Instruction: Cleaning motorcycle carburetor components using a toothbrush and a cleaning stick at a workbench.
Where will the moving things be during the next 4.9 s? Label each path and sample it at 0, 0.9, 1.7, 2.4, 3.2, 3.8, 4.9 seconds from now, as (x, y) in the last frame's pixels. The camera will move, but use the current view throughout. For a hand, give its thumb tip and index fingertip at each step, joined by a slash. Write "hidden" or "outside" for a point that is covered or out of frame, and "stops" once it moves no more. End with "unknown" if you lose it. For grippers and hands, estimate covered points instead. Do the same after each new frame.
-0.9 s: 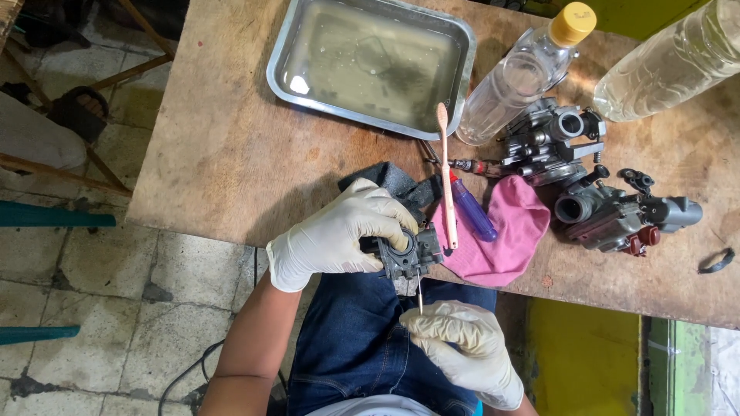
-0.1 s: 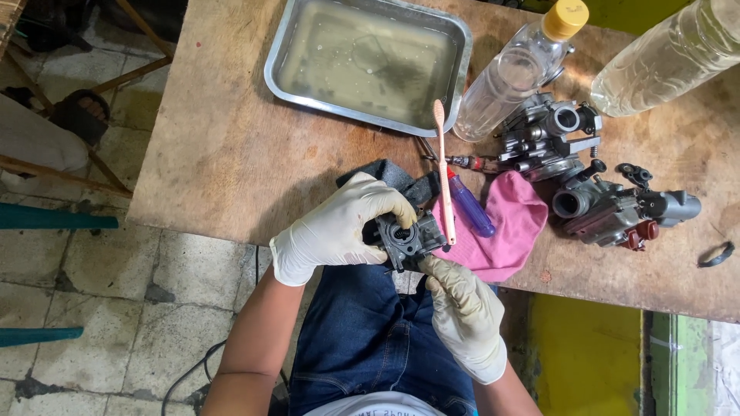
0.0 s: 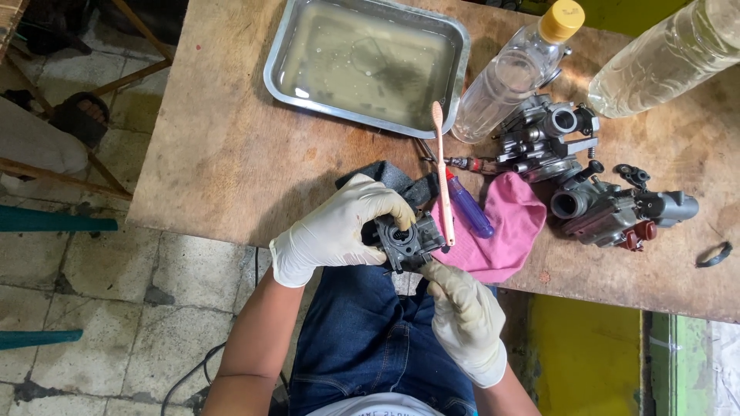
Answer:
dark grey carburetor body: (406, 242) (405, 232) (405, 231) (404, 231) (405, 230) (404, 230) (371, 65)
thin cleaning stick: (419, 268) hidden (441, 247) (442, 246) (448, 240) (452, 236) (457, 238)
left hand: (384, 252)/(403, 228) (388, 242)/(399, 217) (393, 238)/(401, 217) (384, 243)/(395, 221) (398, 251)/(401, 218) (397, 251)/(403, 217) (343, 47)/(360, 45)
right hand: (435, 284)/(437, 273) (484, 288)/(503, 278) (459, 268)/(454, 257) (465, 251)/(458, 249) (460, 247)/(450, 246) (473, 252)/(465, 251) (473, 259)/(467, 248)

